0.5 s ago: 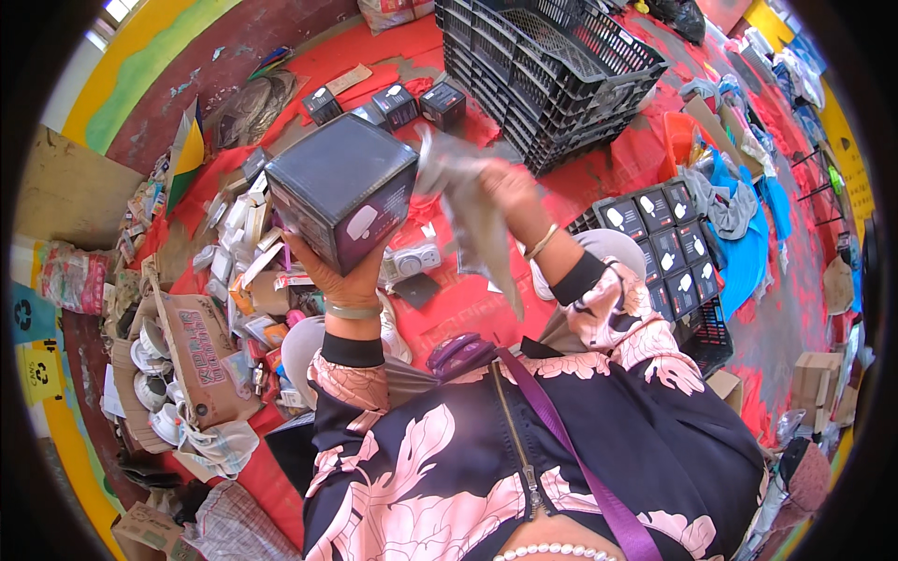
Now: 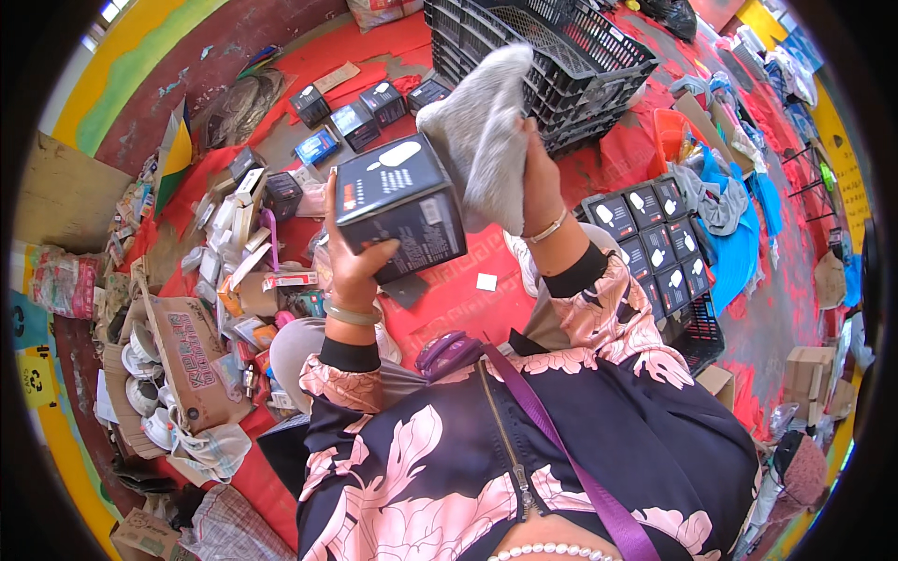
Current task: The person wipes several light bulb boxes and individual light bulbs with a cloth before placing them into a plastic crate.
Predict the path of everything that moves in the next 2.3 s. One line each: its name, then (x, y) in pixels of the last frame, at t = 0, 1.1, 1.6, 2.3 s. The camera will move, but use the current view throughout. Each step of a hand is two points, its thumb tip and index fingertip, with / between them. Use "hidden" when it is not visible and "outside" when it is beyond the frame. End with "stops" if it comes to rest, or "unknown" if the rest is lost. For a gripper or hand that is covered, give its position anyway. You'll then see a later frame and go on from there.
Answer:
black light bulb box: (400, 206) (446, 238) (405, 246) (470, 225)
grey cloth: (484, 136) (478, 144) (469, 161) (518, 306)
left hand: (392, 245)/(341, 174) (437, 294)/(400, 196) (329, 284)/(360, 222) (391, 241)/(450, 206)
right hand: (530, 119)/(485, 107) (483, 124)/(467, 114) (473, 166)/(454, 154) (550, 204)/(507, 198)

